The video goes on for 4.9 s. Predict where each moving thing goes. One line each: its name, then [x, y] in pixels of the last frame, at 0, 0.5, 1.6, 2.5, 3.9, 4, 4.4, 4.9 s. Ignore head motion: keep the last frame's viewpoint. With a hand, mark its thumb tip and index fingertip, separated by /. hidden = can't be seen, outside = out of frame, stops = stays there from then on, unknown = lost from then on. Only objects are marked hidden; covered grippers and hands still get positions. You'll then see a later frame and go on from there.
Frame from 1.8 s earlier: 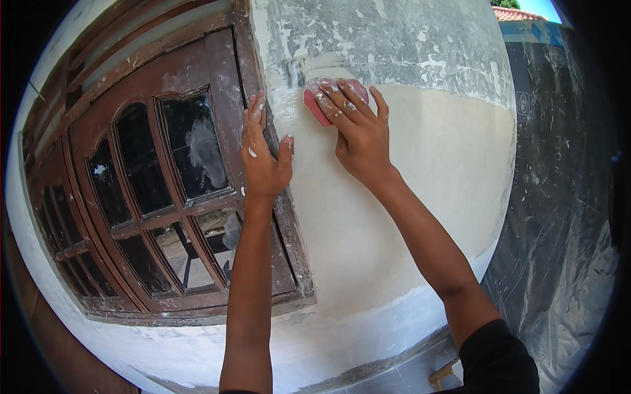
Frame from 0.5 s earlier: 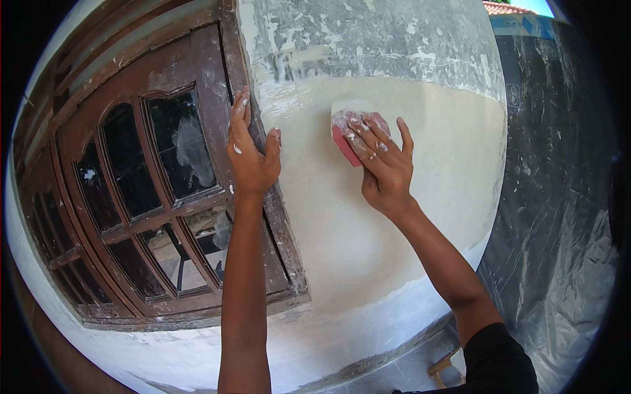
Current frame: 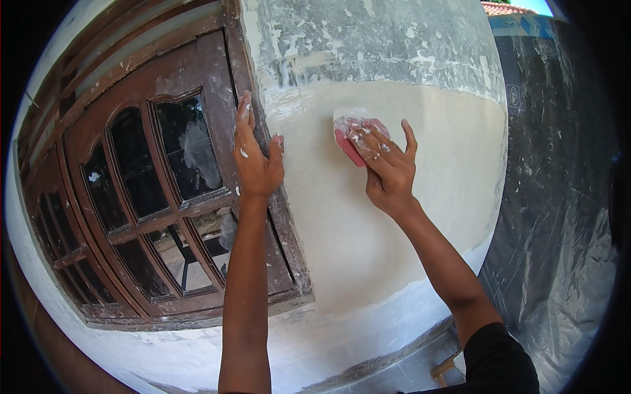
red plastic putty scraper: [359, 138] [344, 160] [458, 292] [495, 376] [487, 375] [483, 379] [479, 386] [490, 372]
left hand: [272, 132]/[245, 96] [276, 141]/[251, 106] [437, 317]/[422, 297] [480, 393]/[473, 382] [478, 390]/[468, 380] [478, 389]/[468, 379] [473, 390]/[464, 378] [471, 388]/[464, 375]
right hand: [371, 159]/[348, 145] [357, 176]/[334, 162] [467, 293]/[463, 286] [502, 378]/[494, 375] [489, 375]/[488, 374] [485, 379]/[486, 378] [484, 382]/[479, 384] [493, 368]/[485, 371]

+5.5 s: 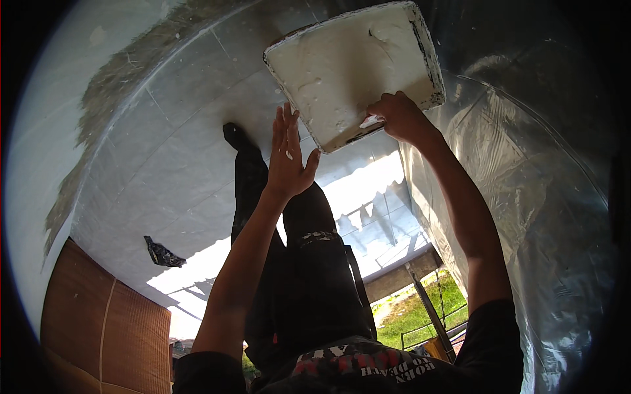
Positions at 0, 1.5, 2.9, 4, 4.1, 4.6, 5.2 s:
red plastic putty scraper: [373, 121] [374, 137] hidden hidden hidden hidden hidden
left hand: [317, 147]/[297, 112] [306, 160]/[277, 120] unknown
right hand: [387, 118]/[368, 117] [384, 135]/[373, 115] unknown

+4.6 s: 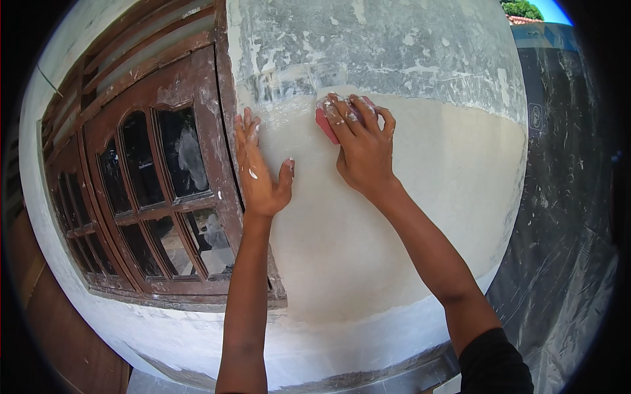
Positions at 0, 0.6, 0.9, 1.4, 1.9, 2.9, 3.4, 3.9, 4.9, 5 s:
red plastic putty scraper: [340, 118] [352, 125] [349, 110] [329, 130] [344, 154] [350, 195] [467, 350] outside outside outside
left hand: [288, 155]/[258, 119] [285, 156]/[257, 119] [289, 154]/[260, 118] [286, 156]/[260, 120] [287, 157]/[263, 121] [292, 190]/[258, 155] [431, 373]/[421, 354] outside outside outside
right hand: [347, 134]/[328, 105] [362, 143]/[340, 113] [359, 133]/[338, 102] [339, 147]/[318, 119] [351, 166]/[328, 139] [356, 216]/[334, 195] [468, 359]/[465, 348] outside outside outside

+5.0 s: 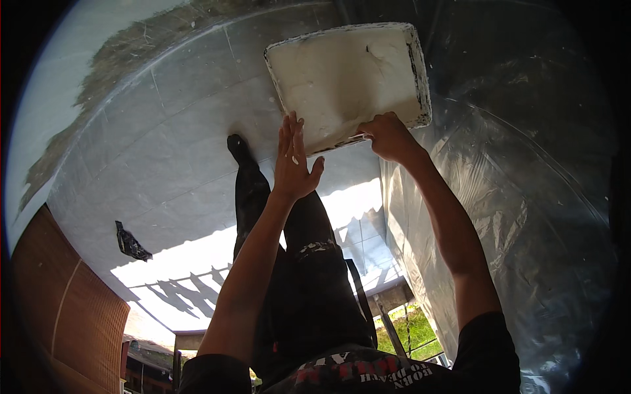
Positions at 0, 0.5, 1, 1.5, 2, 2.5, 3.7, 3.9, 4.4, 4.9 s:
red plastic putty scraper: [363, 135] [350, 139] [349, 135] [350, 137] [352, 132] [363, 116] [386, 121] [391, 121] [430, 74] hidden
right hand: [375, 134]/[360, 130] [364, 135]/[347, 132] [360, 132]/[345, 129] [363, 135]/[347, 133] [363, 129]/[346, 129] [369, 112]/[355, 105] [392, 116]/[383, 102] [403, 118]/[397, 98] [441, 86]/[442, 65] unknown

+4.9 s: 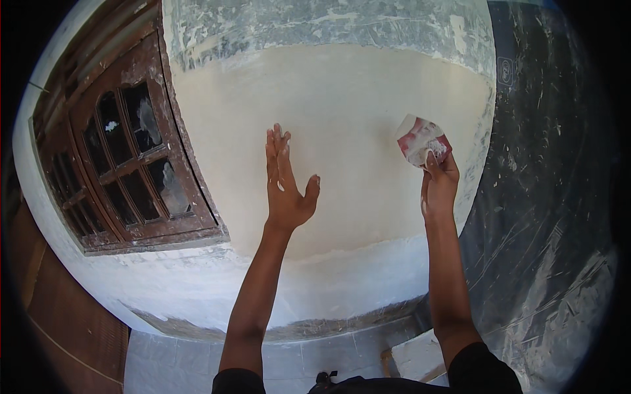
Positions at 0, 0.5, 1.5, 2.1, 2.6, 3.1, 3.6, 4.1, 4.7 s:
red plastic putty scraper: [423, 143] [265, 50] [276, 60] [290, 56] [271, 42] [298, 54] [298, 64] [295, 78] [323, 36]
left hand: [313, 173]/[288, 138] [218, 94]/[194, 66] [224, 99]/[195, 69] [223, 100]/[197, 71] [224, 99]/[202, 69] unknown
right hand: [426, 155]/[430, 139] [281, 59]/[260, 44] [292, 75]/[268, 55] [303, 79]/[277, 58] [285, 66]/[261, 47] [309, 72]/[286, 53] [312, 78]/[288, 59] [311, 89]/[285, 72] [331, 40]/[340, 33]

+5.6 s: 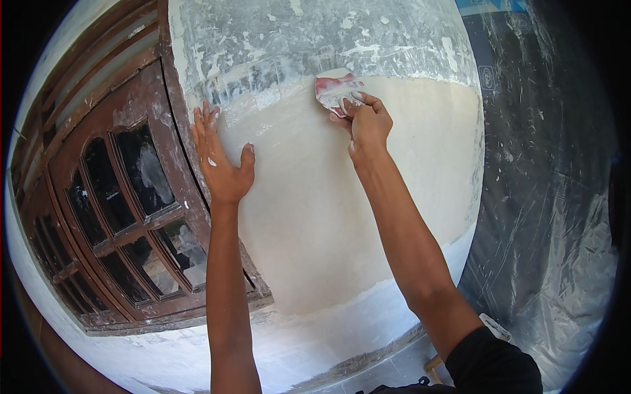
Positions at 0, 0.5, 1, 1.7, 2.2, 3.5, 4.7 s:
red plastic putty scraper: [338, 94] [357, 77] [335, 67] [333, 87] [331, 77] [335, 82] [336, 131]
right hand: [345, 101]/[352, 94] [364, 94]/[378, 79] [355, 79]/[340, 62] [350, 102]/[331, 88] [349, 90]/[336, 74] [351, 100]/[337, 82] [353, 142]/[333, 130]

